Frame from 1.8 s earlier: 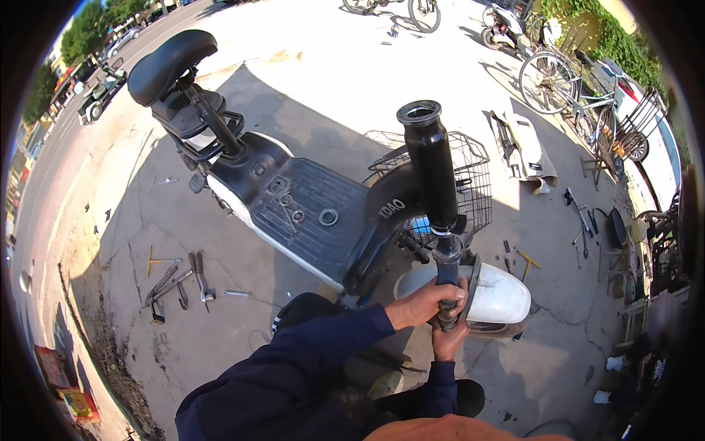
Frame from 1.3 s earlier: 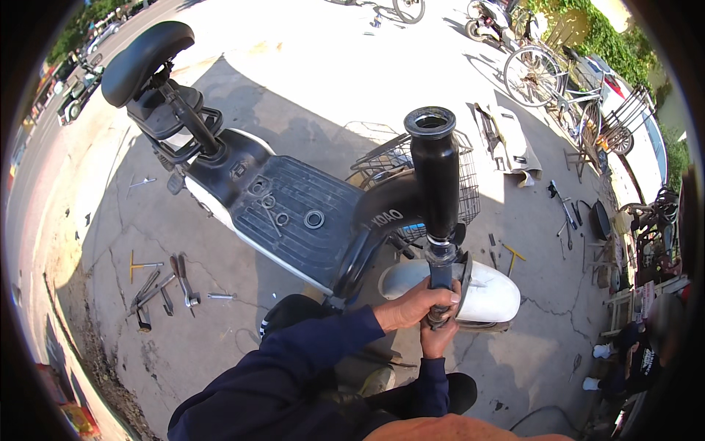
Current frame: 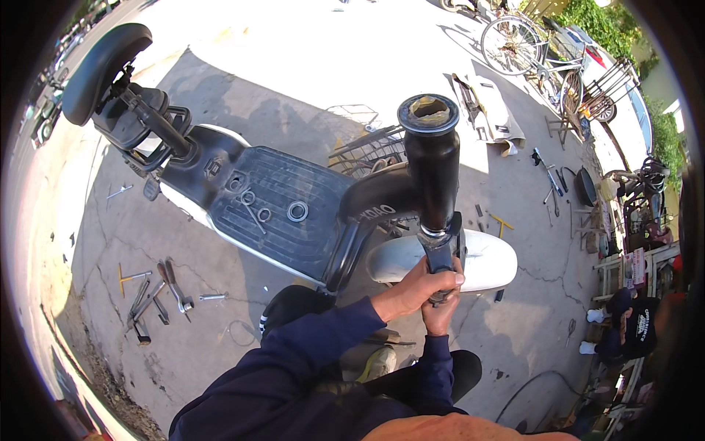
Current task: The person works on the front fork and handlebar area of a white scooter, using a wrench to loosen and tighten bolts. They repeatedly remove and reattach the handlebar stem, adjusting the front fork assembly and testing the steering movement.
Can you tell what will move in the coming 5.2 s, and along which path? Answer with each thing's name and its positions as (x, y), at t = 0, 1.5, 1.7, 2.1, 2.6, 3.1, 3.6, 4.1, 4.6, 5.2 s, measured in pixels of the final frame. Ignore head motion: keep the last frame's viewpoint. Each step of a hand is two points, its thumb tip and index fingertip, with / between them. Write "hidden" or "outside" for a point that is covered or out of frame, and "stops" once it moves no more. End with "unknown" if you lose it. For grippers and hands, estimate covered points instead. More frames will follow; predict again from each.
front fork assembly with wheel and white fender: (454, 262) (448, 257) (439, 260) (450, 264) (449, 254) (432, 246) (434, 244) (426, 245) (452, 241) (437, 246)
threaded metal headset ring: (297, 211) (297, 211) (297, 211) (297, 211) (297, 211) (294, 202) (279, 23) (302, 143) (311, 183) (292, 154)
left hand: (460, 278)/(456, 283) (462, 270)/(452, 266) (449, 278)/(436, 266) (462, 279)/(448, 267) (421, 297)/(411, 268) (293, 217)/(304, 197) (260, 47)/(265, 30) (248, 39)/(267, 10) (314, 189)/(321, 171) (297, 161)/(295, 147)
right hand: (423, 289)/(437, 281) (414, 288)/(428, 274) (410, 283)/(426, 271) (409, 289)/(421, 270) (413, 280)/(424, 266) (407, 284)/(418, 268) (407, 282)/(420, 264) (402, 282)/(417, 261) (418, 279)/(426, 267) (410, 282)/(419, 267)

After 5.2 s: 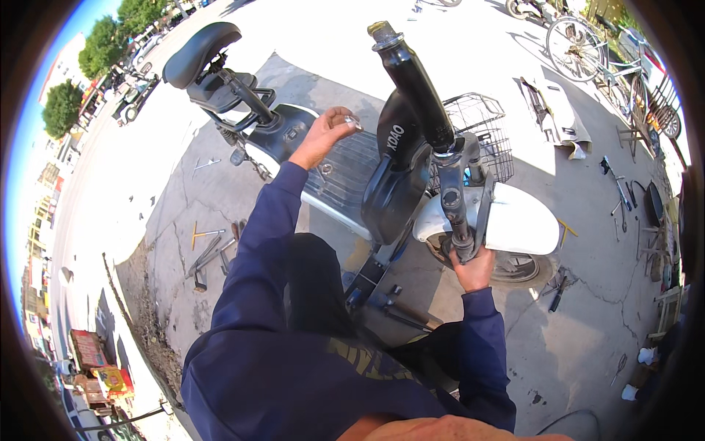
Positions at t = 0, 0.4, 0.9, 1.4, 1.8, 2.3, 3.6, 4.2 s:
front fork assembly with wheel and white fender: (480, 216) (472, 211) (470, 210) (468, 211) (469, 209) (463, 209) stops
threaded metal headset ring: (351, 121) (353, 22) (378, 23) (374, 23) (373, 21) stops
left hand: (353, 124)/(354, 116) (334, 21)/(340, 17) (362, 28)/(365, 23) (366, 32)/(374, 11) (361, 37)/(381, 14) (375, 27)/(387, 11) (377, 26)/(399, 6) (367, 38)/(386, 13)

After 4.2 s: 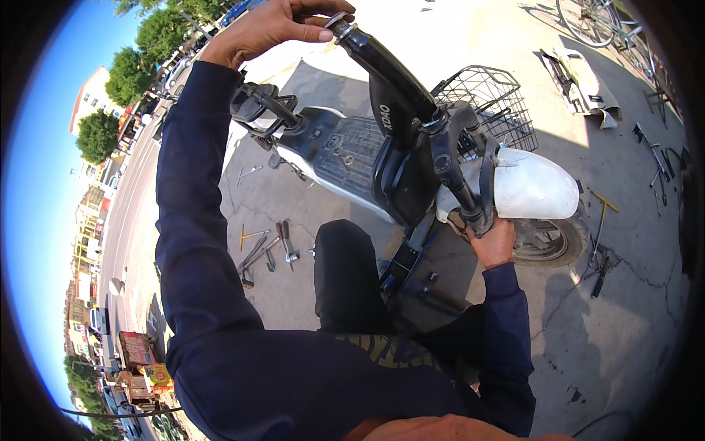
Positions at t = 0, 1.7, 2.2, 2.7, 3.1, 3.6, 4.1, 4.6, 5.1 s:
left hand: (333, 35)/(349, 10) (327, 31)/(343, 10) (324, 38)/(348, 6) (332, 5)/(346, 2) (344, 16)/(342, 17) (355, 4)/(328, 28) (358, 4)/(331, 28) (348, 14)/(342, 21) (345, 12)/(346, 11)

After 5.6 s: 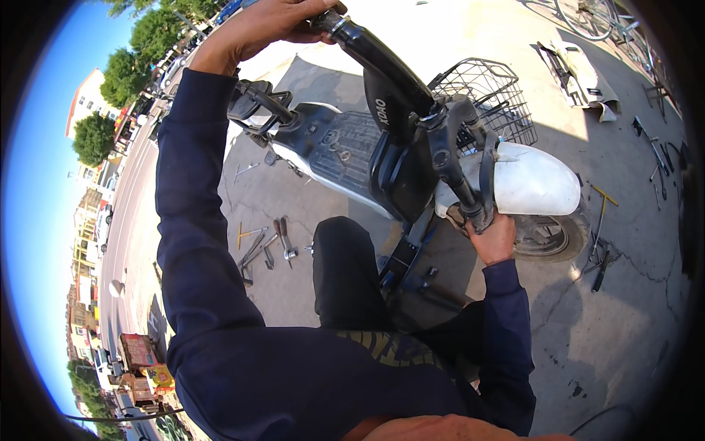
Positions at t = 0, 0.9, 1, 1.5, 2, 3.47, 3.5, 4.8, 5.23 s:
left hand: outside/(336, 7) (333, 13)/(337, 1) (332, 12)/(336, 2) outside/(324, 18) outside/(319, 22) (334, 18)/(331, 9) (341, 17)/(330, 22) outside/(331, 28) outside/(337, 7)

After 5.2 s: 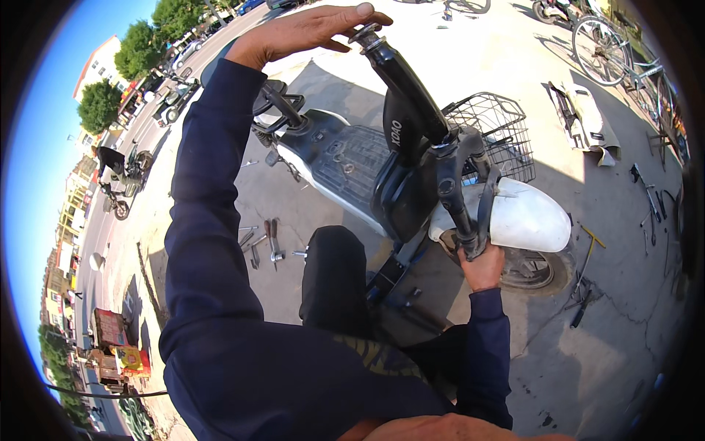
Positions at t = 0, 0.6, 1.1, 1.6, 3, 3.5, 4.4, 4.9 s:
threaded metal headset ring: (363, 32) (379, 45) (372, 49) (370, 46) hidden hidden (372, 51) (372, 47)
left hand: (368, 7)/(378, 25) (398, 21)/(368, 47) (382, 33)/(361, 50) (399, 16)/(342, 51) (393, 25)/(361, 39) (387, 24)/(363, 35) (403, 20)/(350, 55) (397, 19)/(359, 49)

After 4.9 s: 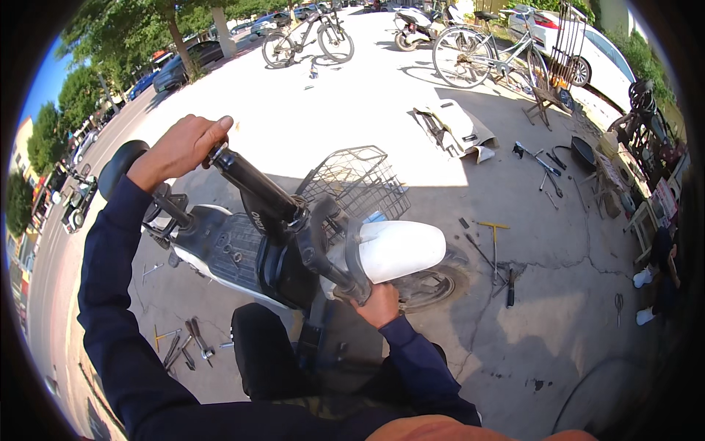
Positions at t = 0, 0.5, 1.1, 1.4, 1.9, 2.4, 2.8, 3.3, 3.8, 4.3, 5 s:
left hand: (230, 119)/(207, 153) (231, 123)/(212, 145) (228, 128)/(203, 158) (212, 137)/(228, 131) (208, 146)/(219, 128) (206, 139)/(210, 125) (210, 138)/(208, 138) (221, 130)/(213, 130) (222, 137)/(216, 136) (220, 138)/(210, 139) (207, 137)/(222, 114)

